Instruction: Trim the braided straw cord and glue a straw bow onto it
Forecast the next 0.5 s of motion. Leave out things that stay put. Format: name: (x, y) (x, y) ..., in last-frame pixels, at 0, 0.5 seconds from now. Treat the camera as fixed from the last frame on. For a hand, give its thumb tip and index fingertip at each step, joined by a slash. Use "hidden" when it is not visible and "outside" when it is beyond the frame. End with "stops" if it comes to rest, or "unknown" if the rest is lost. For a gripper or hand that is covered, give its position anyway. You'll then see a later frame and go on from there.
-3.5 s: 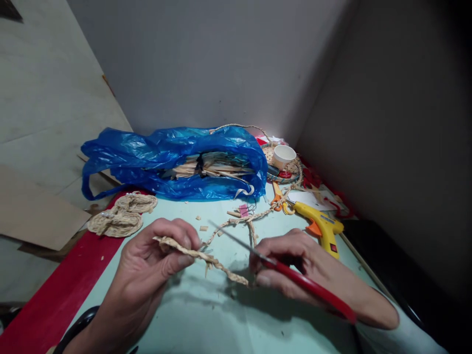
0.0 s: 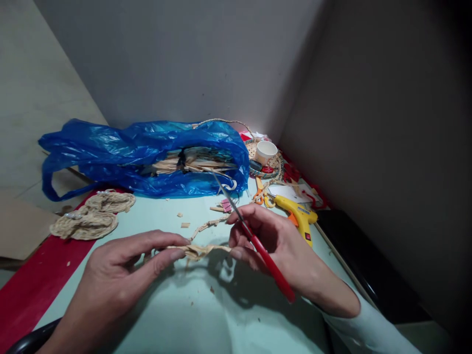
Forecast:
left hand: (185, 246)/(184, 246) (188, 241)/(179, 260)
right hand: (224, 260)/(235, 228) (233, 265)/(236, 229)

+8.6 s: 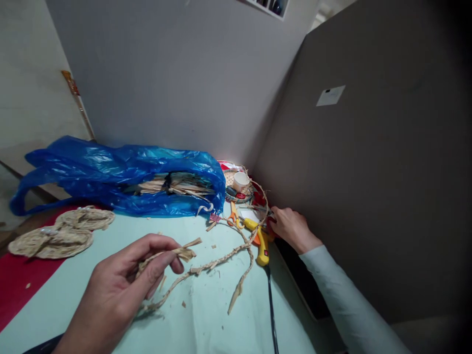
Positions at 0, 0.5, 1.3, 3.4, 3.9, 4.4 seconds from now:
red-handled scissors: (278, 219) (291, 219) (194, 235) (194, 221) stops
braided straw cord with ragged stubs: (188, 274) (186, 277) (156, 294) hidden (170, 267) (172, 280)
left hand: (179, 250)/(177, 252) (167, 238)/(164, 241) (152, 227)/(150, 229) unknown

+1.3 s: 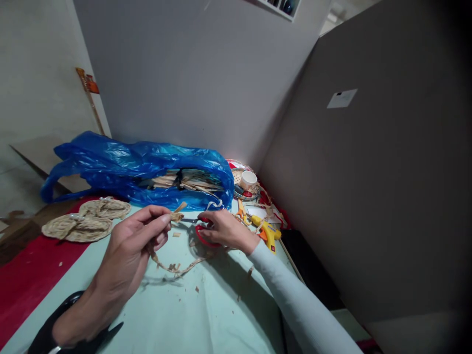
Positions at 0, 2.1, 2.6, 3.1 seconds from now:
red-handled scissors: (204, 227) (205, 215) stops
braided straw cord with ragged stubs: (179, 273) hidden (186, 254) (186, 267)

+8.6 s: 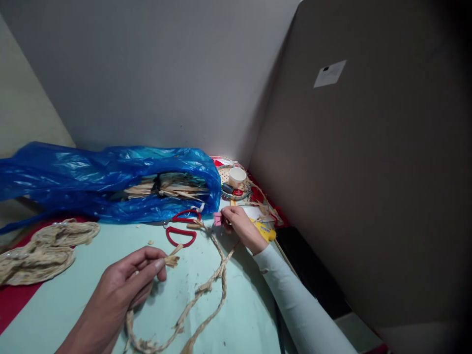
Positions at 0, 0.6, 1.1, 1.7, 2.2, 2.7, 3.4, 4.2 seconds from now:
braided straw cord with ragged stubs: (181, 323) (174, 334) (174, 333) (169, 336) (172, 349) stops
pink binder clip: (218, 218) (203, 238) (211, 216) (163, 258) (152, 262) (151, 267) (154, 263) (161, 255)
left hand: (169, 260)/(166, 259) (166, 254)/(163, 256) (158, 256)/(158, 259) (148, 250)/(151, 250) (151, 248)/(151, 257) (145, 244)/(145, 252) (146, 245)/(145, 254) (149, 247)/(148, 253)
right hand: (210, 216)/(210, 212) (201, 239)/(200, 242) (211, 206)/(203, 213) (164, 256)/(159, 254) (155, 262)/(161, 260) (143, 285)/(153, 261) (157, 281)/(153, 255) (169, 256)/(165, 255)

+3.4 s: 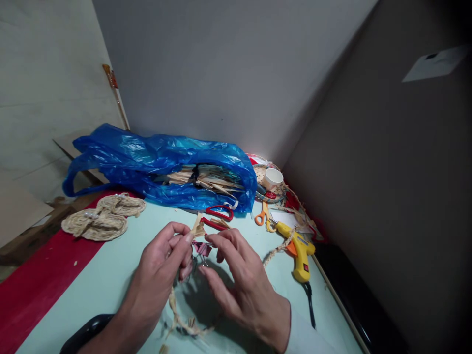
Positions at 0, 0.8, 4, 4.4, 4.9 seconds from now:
braided straw cord with ragged stubs: (201, 331) (202, 330) hidden (176, 163) (176, 163)
thick braided straw cord: (253, 336) (253, 336) (253, 336) (253, 336) (297, 322)
pink binder clip: (203, 250) (207, 243) (173, 225) stops
left hand: (196, 231)/(192, 239) (199, 233)/(195, 238) (169, 252)/(180, 229) (169, 252)/(187, 230) (205, 221)/(204, 217)
right hand: (205, 269)/(203, 242) (216, 247)/(210, 244) unknown

